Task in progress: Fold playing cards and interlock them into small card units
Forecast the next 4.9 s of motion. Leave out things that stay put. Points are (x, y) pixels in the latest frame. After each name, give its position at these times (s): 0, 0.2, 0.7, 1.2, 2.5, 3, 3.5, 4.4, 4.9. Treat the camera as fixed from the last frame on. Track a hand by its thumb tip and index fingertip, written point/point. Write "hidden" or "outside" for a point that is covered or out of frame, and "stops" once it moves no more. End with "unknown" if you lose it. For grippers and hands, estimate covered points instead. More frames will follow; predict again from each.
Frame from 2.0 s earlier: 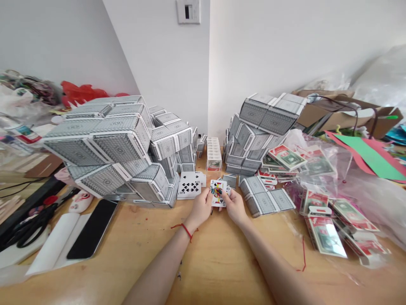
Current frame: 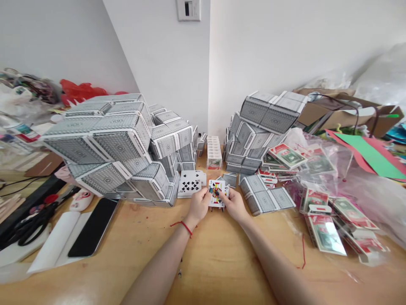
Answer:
pair of playing cards with a face card: (217, 193) (217, 193) (215, 189) (222, 192) (220, 189) (217, 188) (217, 192) (208, 199) (213, 194)
left hand: (211, 193)/(211, 201) (212, 192)/(210, 201) (208, 191)/(208, 198) (218, 199)/(220, 201) (217, 199)/(217, 203) (213, 194)/(213, 200) (215, 198)/(216, 202) (211, 190)/(212, 188) (206, 190)/(207, 181)
right hand: (218, 193)/(219, 196) (217, 193)/(218, 196) (223, 190)/(219, 189) (225, 192)/(223, 192) (223, 194)/(222, 191) (225, 188)/(222, 188) (221, 193)/(225, 197) (213, 198)/(213, 194) (217, 197)/(217, 189)

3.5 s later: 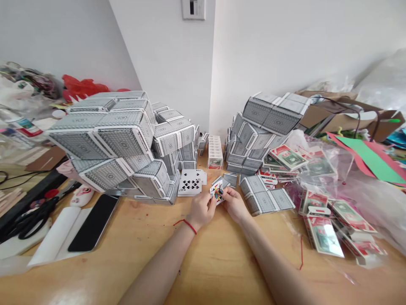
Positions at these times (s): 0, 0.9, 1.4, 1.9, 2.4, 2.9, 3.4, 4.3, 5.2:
pair of playing cards with a face card: (217, 191) (208, 198) (214, 193) (215, 195) (215, 198) (213, 203) (214, 199) (212, 202) (215, 192)
left hand: (215, 197)/(216, 201) (212, 189)/(212, 187) (206, 189)/(207, 180) (208, 190)/(211, 184) (208, 190)/(210, 189) (208, 193)/(212, 195) (210, 190)/(214, 192) (210, 190)/(212, 197) (212, 192)/(211, 194)
right hand: (221, 192)/(225, 197) (213, 197)/(213, 193) (217, 196)/(218, 188) (220, 191)/(219, 188) (220, 192)/(220, 191) (217, 193)/(216, 196) (218, 193)/(216, 195) (215, 196)/(211, 200) (222, 190)/(220, 186)

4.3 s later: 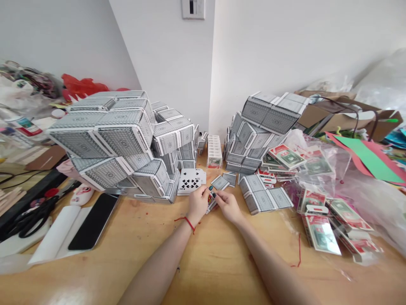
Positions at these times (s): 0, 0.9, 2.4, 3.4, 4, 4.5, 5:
pair of playing cards with a face card: (211, 201) (214, 191) (212, 195) (212, 200) stops
left hand: (209, 190)/(211, 196) (211, 191)/(210, 193) (205, 192)/(210, 191) (209, 192)/(208, 194) (212, 190)/(213, 188) (213, 190)/(216, 190) (211, 191)/(215, 191)
right hand: (214, 195)/(210, 199) (221, 189)/(219, 185) (217, 191)/(217, 192) (217, 190)/(210, 196) (215, 193)/(210, 196) (214, 195)/(207, 195) (214, 193)/(211, 200)

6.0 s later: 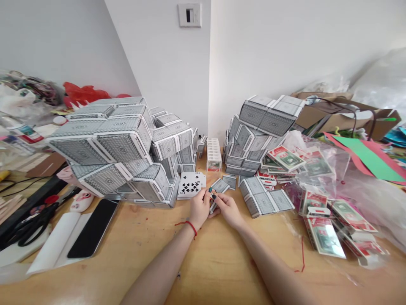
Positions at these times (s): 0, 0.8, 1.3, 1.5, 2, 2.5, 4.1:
pair of playing cards with a face card: (213, 202) (210, 194) (214, 193) (214, 193) (214, 196) (216, 198) (221, 194)
left hand: (210, 192)/(214, 192) (207, 191)/(208, 184) (210, 195)/(211, 181) (208, 194)/(208, 179) (206, 192)/(210, 187) (211, 195)/(216, 188) (220, 205)/(220, 204)
right hand: (214, 197)/(208, 200) (214, 195)/(217, 192) (217, 194)/(219, 191) (220, 193)/(220, 190) (220, 195)/(216, 195) (219, 197)/(218, 198) (225, 190)/(223, 184)

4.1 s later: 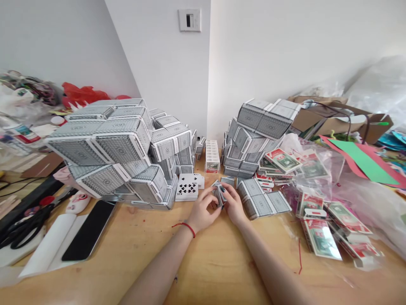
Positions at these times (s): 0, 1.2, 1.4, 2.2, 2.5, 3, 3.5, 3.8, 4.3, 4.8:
left hand: (218, 207)/(218, 206) (214, 210)/(214, 210) (215, 210)/(214, 211) (213, 198)/(214, 205) (211, 193)/(212, 198) (210, 198)/(211, 196) (212, 203)/(207, 195) (217, 207)/(216, 190) (219, 207)/(217, 189) (212, 203)/(214, 186)
right hand: (223, 192)/(221, 185) (219, 195)/(216, 189) (218, 196)/(216, 190) (219, 197)/(225, 183) (213, 202)/(220, 184) (211, 208)/(215, 186) (214, 204)/(219, 185) (220, 196)/(219, 185) (220, 199)/(217, 184) (219, 193)/(215, 197)

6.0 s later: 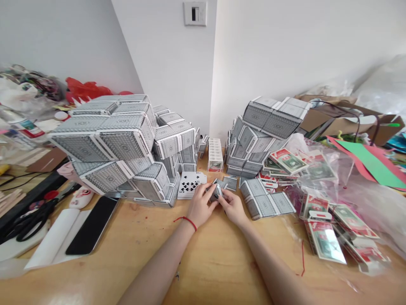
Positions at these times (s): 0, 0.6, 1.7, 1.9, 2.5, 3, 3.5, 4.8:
left hand: (216, 201)/(218, 185) (215, 199)/(216, 183) (213, 199)/(215, 184) (215, 199)/(215, 185) (213, 194)/(213, 191) (212, 195)/(212, 190) (214, 196)/(214, 192) (212, 194)/(213, 196)
right hand: (218, 197)/(215, 189) (222, 193)/(217, 198) (218, 196)/(215, 192) (219, 195)/(216, 193) (218, 195)/(217, 195) (220, 193)/(218, 199) (220, 193)/(220, 200) (219, 193)/(215, 201)

